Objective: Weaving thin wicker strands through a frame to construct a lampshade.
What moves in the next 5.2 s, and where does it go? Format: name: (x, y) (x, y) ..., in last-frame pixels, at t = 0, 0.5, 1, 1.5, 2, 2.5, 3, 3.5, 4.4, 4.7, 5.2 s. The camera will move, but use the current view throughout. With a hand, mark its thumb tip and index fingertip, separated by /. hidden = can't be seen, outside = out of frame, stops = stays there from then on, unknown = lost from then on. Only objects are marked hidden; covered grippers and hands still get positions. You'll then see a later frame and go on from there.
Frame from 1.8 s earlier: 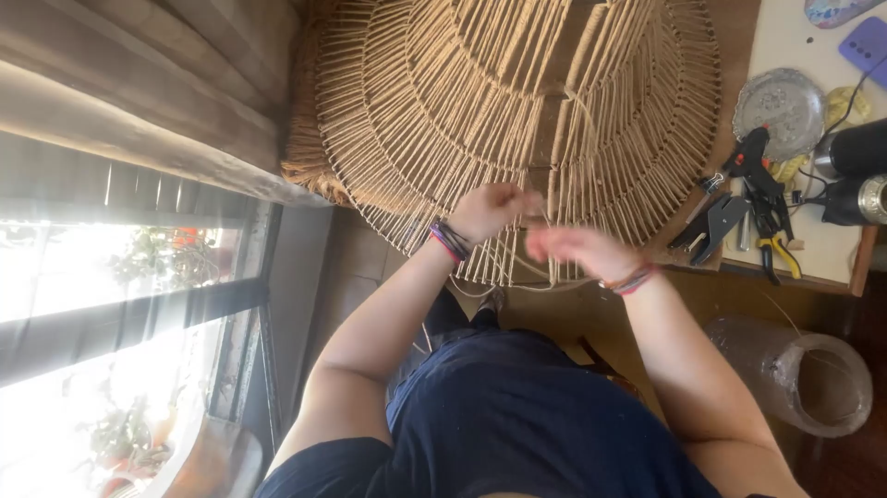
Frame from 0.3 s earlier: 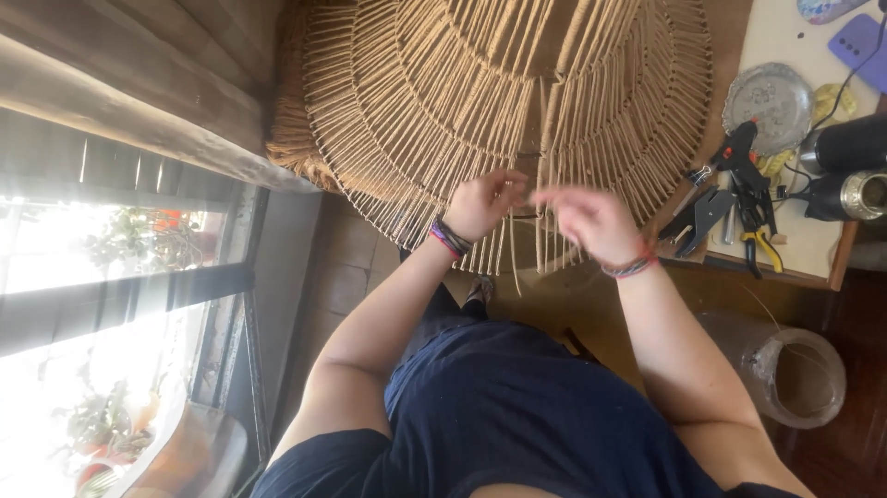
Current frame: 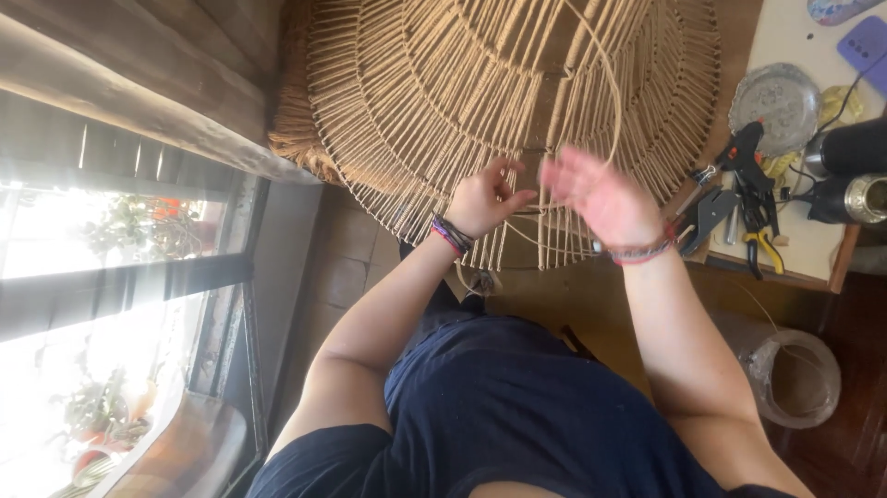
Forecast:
long thin wicker strand: (613, 104) (478, 280) (531, 248) (567, 207) (559, 76) outside outside (642, 44) (567, 135) (525, 199) (532, 188)
left hand: (529, 196)/(521, 170) (519, 176)/(527, 130) (550, 134)/(547, 105) (562, 155)/(555, 167) (536, 22)/(537, 13) outside outside (589, 82)/(580, 92) (546, 134)/(528, 149) (536, 125)/(552, 159) (527, 122)/(543, 143)
right hand: (589, 172)/(556, 146) (561, 151)/(559, 112) (547, 73)/(557, 104) (541, 100)/(559, 116) (585, 9)/(574, 5) (571, 57)/(573, 49) (548, 69)/(561, 69) (552, 87)/(555, 81) (634, 103)/(595, 65) (537, 215)/(538, 234) (541, 225)/(538, 238)

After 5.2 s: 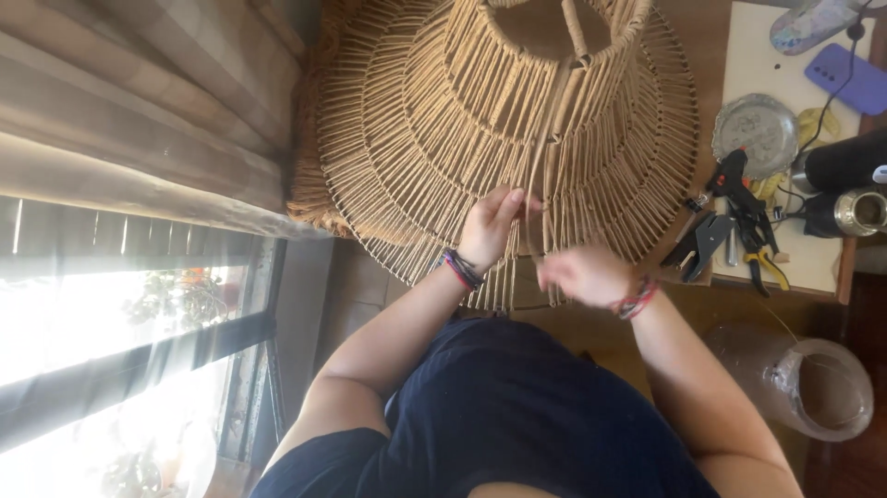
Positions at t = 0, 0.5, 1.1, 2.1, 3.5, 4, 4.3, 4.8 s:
long thin wicker strand: (532, 242) (567, 140) (581, 279) (550, 263) (578, 250) (568, 243) (563, 229) (619, 122)
left hand: (521, 188)/(538, 204) (535, 200)/(516, 222) (510, 176)/(507, 230) (546, 197)/(536, 244) (542, 223)/(513, 232) (483, 200)/(494, 180) (498, 196)/(522, 148) (538, 136)/(549, 79)
right hand: (545, 273)/(543, 285) (566, 205)/(532, 196) (685, 215)/(635, 272) (546, 274)/(553, 290) (621, 230)/(579, 179) (578, 253)/(557, 167) (586, 265)/(577, 251) (550, 44)/(550, 44)

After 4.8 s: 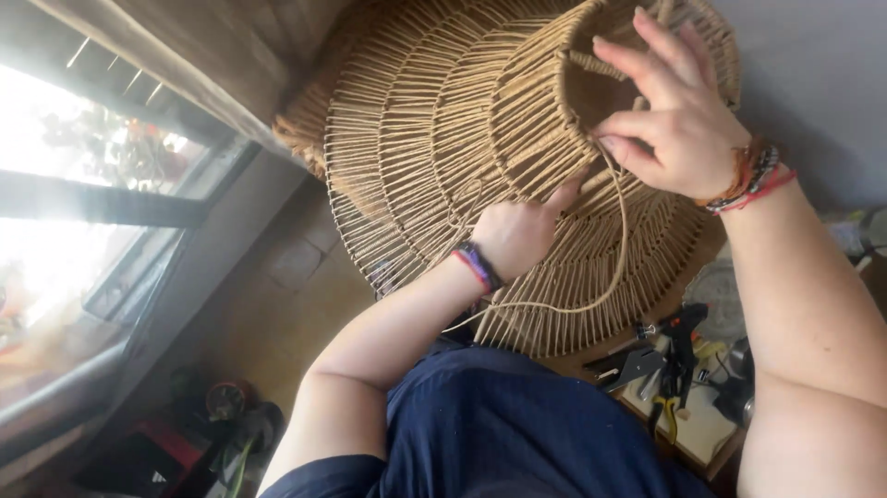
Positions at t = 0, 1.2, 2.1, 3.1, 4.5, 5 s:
long thin wicker strand: (621, 249) (531, 331) (478, 340) (578, 233) (491, 298) (551, 282)
left hand: (543, 211)/(584, 165) (536, 243)/(542, 265) (530, 233)/(510, 276) (528, 239)/(525, 266) (500, 230)/(481, 284) (526, 255)/(495, 285)
right hand: (602, 138)/(603, 137) (535, 340)/(564, 349) (509, 343)/(508, 352) (532, 280)/(531, 285) (499, 328)/(503, 335) (516, 308)/(515, 301)

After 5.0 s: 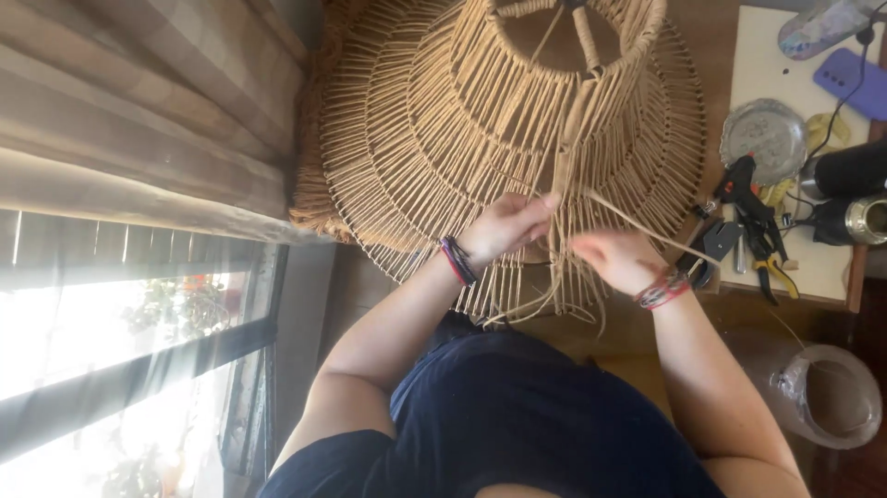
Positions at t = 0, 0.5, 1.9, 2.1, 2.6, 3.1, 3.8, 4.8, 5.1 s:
long thin wicker strand: (589, 208) (550, 291) (623, 168) (670, 185) (655, 177) (675, 193) (637, 233) (632, 167) (648, 194)
left hand: (555, 194)/(543, 235) (543, 189)/(536, 233) (531, 186)/(546, 218) (532, 187)/(545, 216) (535, 190)/(546, 223) (547, 185)/(576, 212) (547, 178)/(542, 237) (538, 177)/(530, 229) (543, 183)/(559, 188)
right hand: (573, 248)/(568, 244) (588, 253)/(585, 225) (563, 214)/(552, 194) (585, 156)/(582, 133) (543, 207)/(559, 208) (636, 241)/(652, 219) (592, 262)/(599, 257) (557, 221)/(559, 236) (560, 215)/(559, 220)

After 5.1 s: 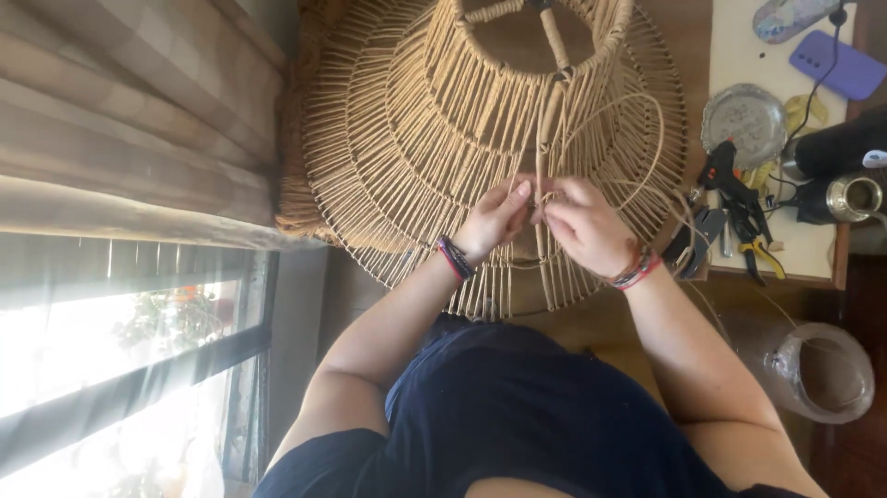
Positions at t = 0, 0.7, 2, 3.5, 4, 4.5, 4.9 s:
long thin wicker strand: (631, 187) (597, 214) (528, 174) (513, 195) (509, 204) (512, 218) (506, 247)
left hand: (526, 181)/(543, 185) (567, 202)/(563, 206) (521, 187)/(492, 219) (503, 206)/(514, 225) (496, 211)/(509, 232) (510, 229)/(513, 220) (493, 246)/(504, 226)
right hand: (545, 212)/(544, 217) (551, 236)/(564, 233) (562, 106)/(551, 90) (543, 68)/(547, 70) (533, 79)/(551, 74) (519, 172)/(531, 148) (539, 172)/(529, 151)

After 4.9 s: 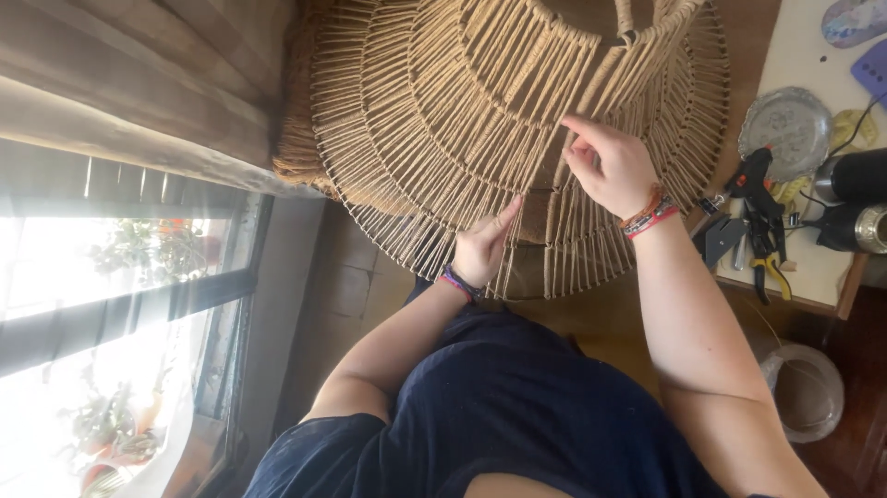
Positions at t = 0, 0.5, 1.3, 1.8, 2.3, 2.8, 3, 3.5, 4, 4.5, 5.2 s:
long thin wicker strand: (516, 228) (543, 162) (550, 143) (565, 128) (578, 158) (714, 196) (548, 256) (573, 247) (543, 290) (539, 270) (560, 252)
left hand: (501, 225)/(517, 205) (539, 201)/(542, 154) (555, 168)/(555, 157) (568, 169)/(578, 141) (540, 172)/(563, 176) (539, 172)/(555, 179) (535, 199)/(550, 207) (544, 238)/(529, 224) (549, 240)/(542, 239) (549, 242)/(544, 251) (542, 243)/(518, 242)
right hand: (566, 151)/(560, 126) (553, 130)/(567, 122) (554, 129)/(566, 121) (583, 122)/(570, 104) (558, 209)/(549, 207) (720, 264)/(687, 275) (563, 272)/(563, 284) (613, 246)/(586, 262) (577, 281)/(562, 274) (571, 272)/(559, 283) (613, 168)/(582, 160)

